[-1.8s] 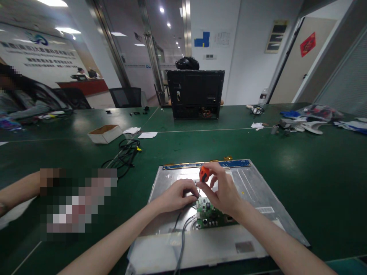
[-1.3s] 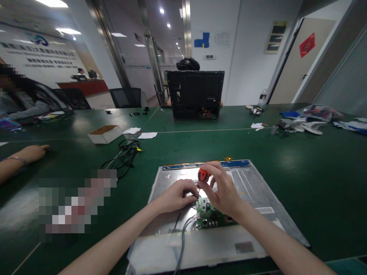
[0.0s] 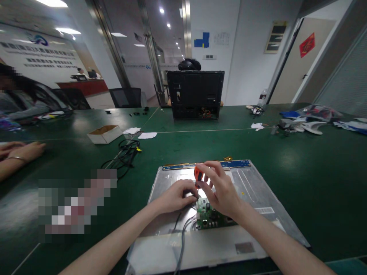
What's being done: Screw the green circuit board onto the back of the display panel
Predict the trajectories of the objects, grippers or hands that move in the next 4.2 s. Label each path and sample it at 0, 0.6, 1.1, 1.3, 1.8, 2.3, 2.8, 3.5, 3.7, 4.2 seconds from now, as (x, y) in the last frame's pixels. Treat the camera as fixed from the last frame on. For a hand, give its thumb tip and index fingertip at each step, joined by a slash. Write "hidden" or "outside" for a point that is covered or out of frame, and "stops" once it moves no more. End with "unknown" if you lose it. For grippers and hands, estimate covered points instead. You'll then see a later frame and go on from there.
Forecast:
right hand: (202, 182)/(196, 167) (200, 183)/(200, 170) (201, 182)/(197, 168) (199, 183)/(197, 169) (201, 184)/(201, 170) (200, 175)/(199, 170) (183, 172)/(194, 175) (195, 173)/(195, 173) stops

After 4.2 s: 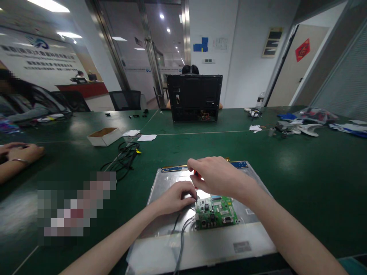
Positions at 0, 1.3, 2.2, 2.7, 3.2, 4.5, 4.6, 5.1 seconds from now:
right hand: (195, 175)/(193, 175) (194, 185)/(191, 178) (192, 183)/(194, 177) (194, 184)/(193, 178) (197, 182)/(195, 177) (194, 180)/(190, 177) (195, 183)/(189, 177) (193, 178)/(194, 176)

